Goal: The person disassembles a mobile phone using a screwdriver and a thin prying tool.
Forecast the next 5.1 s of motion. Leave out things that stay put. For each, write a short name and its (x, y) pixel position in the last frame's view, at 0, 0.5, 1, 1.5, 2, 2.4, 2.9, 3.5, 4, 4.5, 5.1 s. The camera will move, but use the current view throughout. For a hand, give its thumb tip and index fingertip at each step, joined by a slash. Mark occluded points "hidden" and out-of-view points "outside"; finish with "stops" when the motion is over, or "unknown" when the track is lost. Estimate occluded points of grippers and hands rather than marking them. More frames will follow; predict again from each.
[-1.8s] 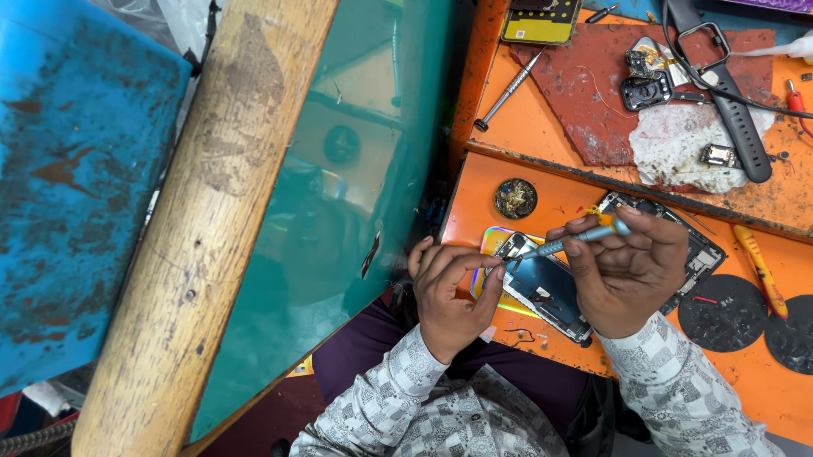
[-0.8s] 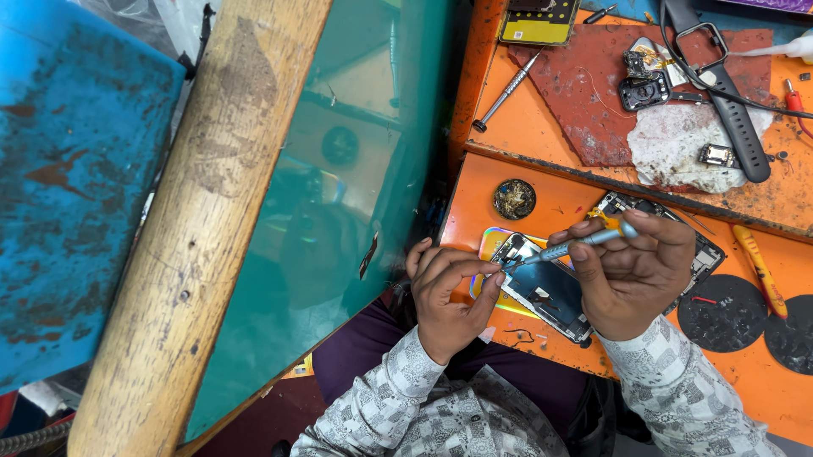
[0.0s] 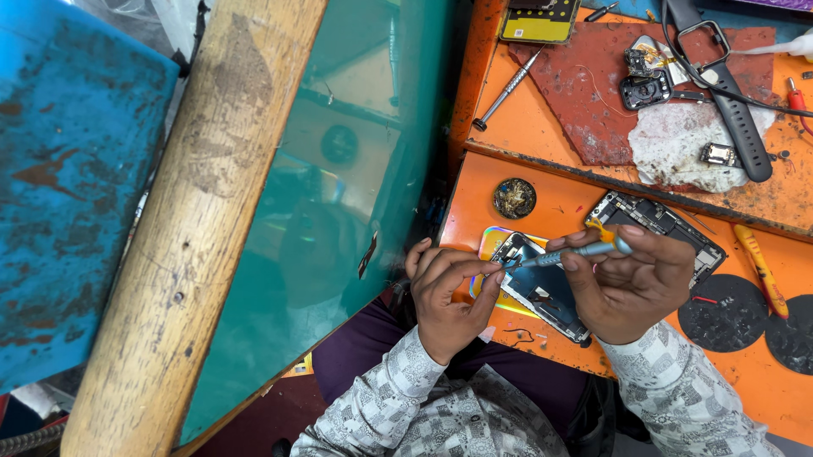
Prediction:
light blue precision screwdriver with yellow band: (568, 255) (568, 254) (574, 243) (557, 251) (539, 262) (530, 260) (527, 263) (552, 249) (586, 227) (570, 234) (568, 237)
left hand: (499, 274)/(495, 271) (499, 277)/(492, 266) (508, 275)/(488, 242) (506, 265)/(486, 246) (503, 267)/(488, 248) (502, 268)/(485, 249) (502, 267)/(487, 248) (504, 265)/(486, 247) (498, 277)/(489, 250) (504, 272)/(495, 265) (496, 266)/(492, 262)
right hand: (574, 255)/(622, 230) (574, 252)/(619, 228) (588, 240)/(638, 222) (554, 258)/(597, 238) (534, 266)/(567, 246) (526, 265)/(560, 251) (519, 270)/(552, 256) (555, 251)/(599, 229) (604, 205)/(634, 189) (582, 219)/(627, 203) (576, 226)/(626, 212)

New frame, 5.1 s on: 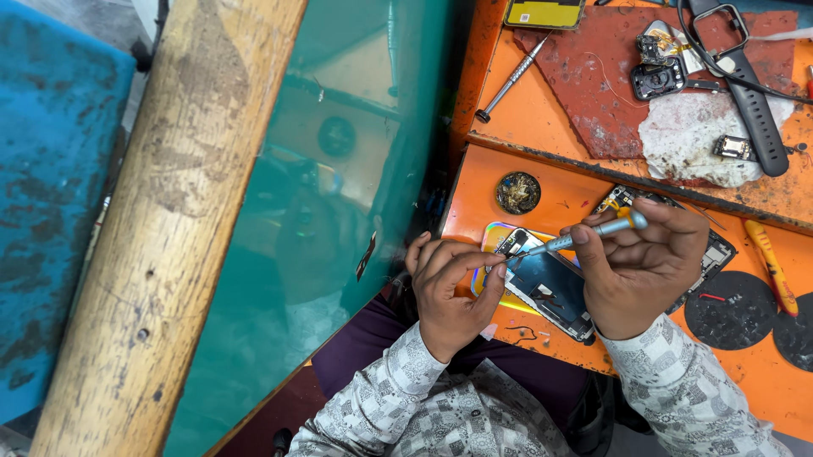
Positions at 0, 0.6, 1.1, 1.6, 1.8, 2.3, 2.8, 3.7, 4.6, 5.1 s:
light blue precision screwdriver with yellow band: (578, 237) (578, 241) (574, 246) (577, 246) (578, 246) (577, 246) (577, 252) (583, 255) (573, 247) (566, 243)
left hand: (502, 265)/(498, 262) (496, 263)/(494, 259) (496, 264)/(494, 259) (497, 265)/(492, 261) (495, 266)/(492, 261) (495, 266)/(492, 263) (497, 267)/(491, 267) (501, 272)/(494, 270) (510, 268)/(494, 235) (507, 261)/(494, 241)
right hand: (588, 226)/(642, 213) (588, 235)/(641, 225) (585, 241)/(638, 230) (588, 240)/(641, 229) (589, 241)/(642, 231) (587, 242)/(642, 233) (582, 252)/(639, 236) (582, 256)/(642, 234) (560, 250)/(618, 242) (552, 249)/(603, 237)

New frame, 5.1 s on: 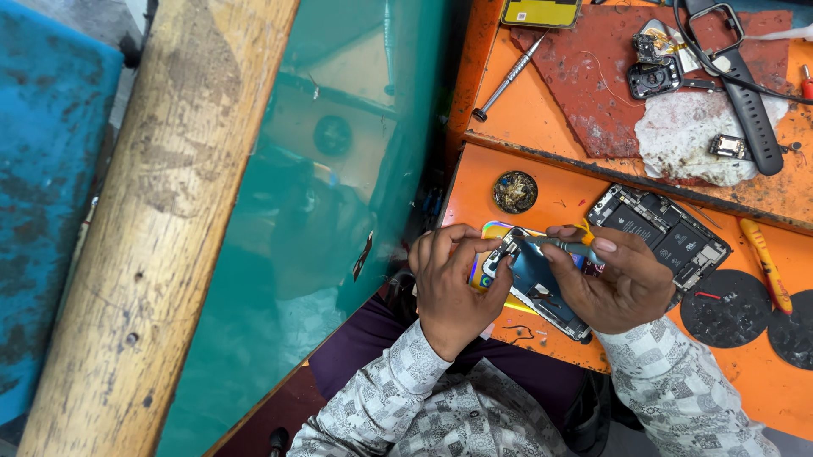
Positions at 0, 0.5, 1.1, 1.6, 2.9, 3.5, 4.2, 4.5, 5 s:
light blue precision screwdriver with yellow band: (565, 245) (562, 246) (545, 248) (578, 233) (566, 243) (554, 240) (558, 250) (559, 246) (559, 254)
left hand: (506, 264)/(493, 243) (507, 262)/(493, 243) (507, 264)/(493, 245) (508, 265)/(492, 241) (499, 262)/(493, 258) stops
right hand: (551, 251)/(602, 239) (543, 249)/(594, 238) (533, 257)/(564, 243) (590, 236)/(638, 218) (565, 247)/(601, 236) (556, 242)/(580, 225) (564, 259)/(577, 235) (571, 256)/(582, 225) (555, 259)/(573, 233)

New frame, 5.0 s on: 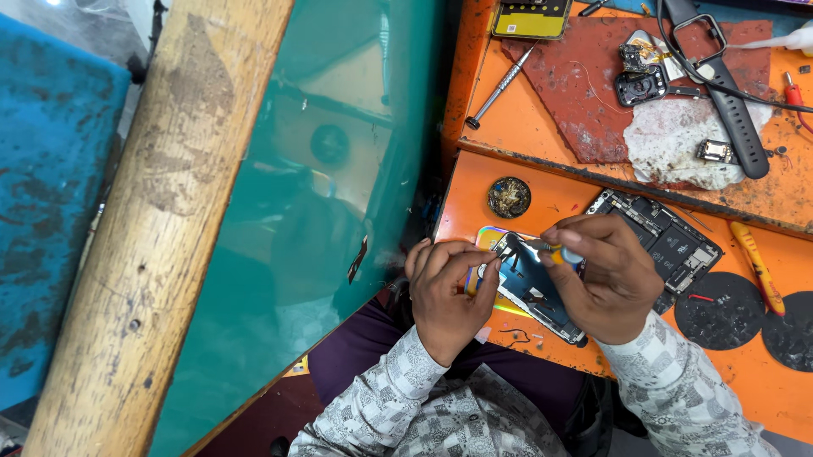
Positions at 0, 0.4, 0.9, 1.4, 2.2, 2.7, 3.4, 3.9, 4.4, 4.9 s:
light blue precision screwdriver with yellow band: (550, 249) (573, 229) (607, 213) (668, 191) (700, 195) (675, 201) (663, 211) (652, 224) (652, 222) (611, 230)
left hand: (496, 263)/(489, 257) (494, 263)/(488, 259) (509, 291)/(504, 286) (538, 211)/(529, 209) (590, 126)/(595, 108) (579, 235)/(573, 207) (571, 231)/(568, 220) (567, 235)/(563, 226) (530, 257)/(528, 215) (522, 266)/(518, 250)
right hand: (548, 254)/(563, 228) (584, 234)/(617, 196) (622, 209)/(672, 182) (694, 188)/(765, 169) (732, 190)/(795, 169) (706, 195)/(756, 174) (688, 201)/(744, 187) (670, 222)/(740, 210) (672, 213)/(736, 200) (631, 223)/(672, 201)

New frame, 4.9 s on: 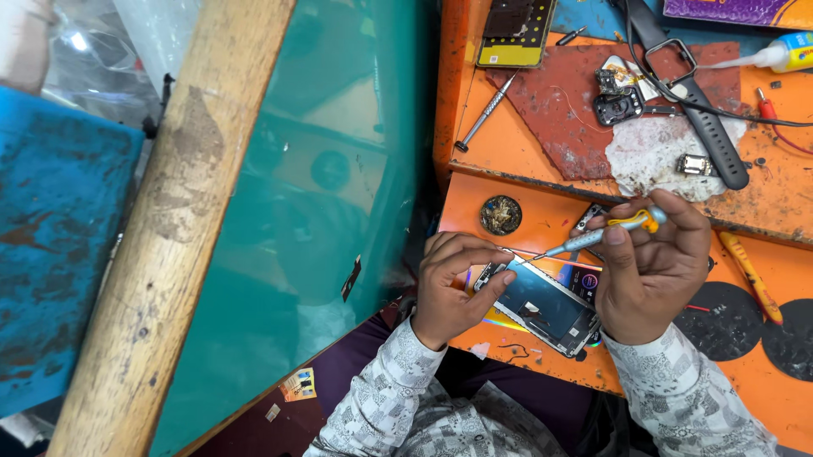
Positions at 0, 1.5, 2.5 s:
light blue precision screwdriver with yellow band: (597, 236) (586, 261) (590, 263)
right hand: (616, 229)/(653, 206) (601, 261)/(673, 255) (606, 259)/(674, 250)

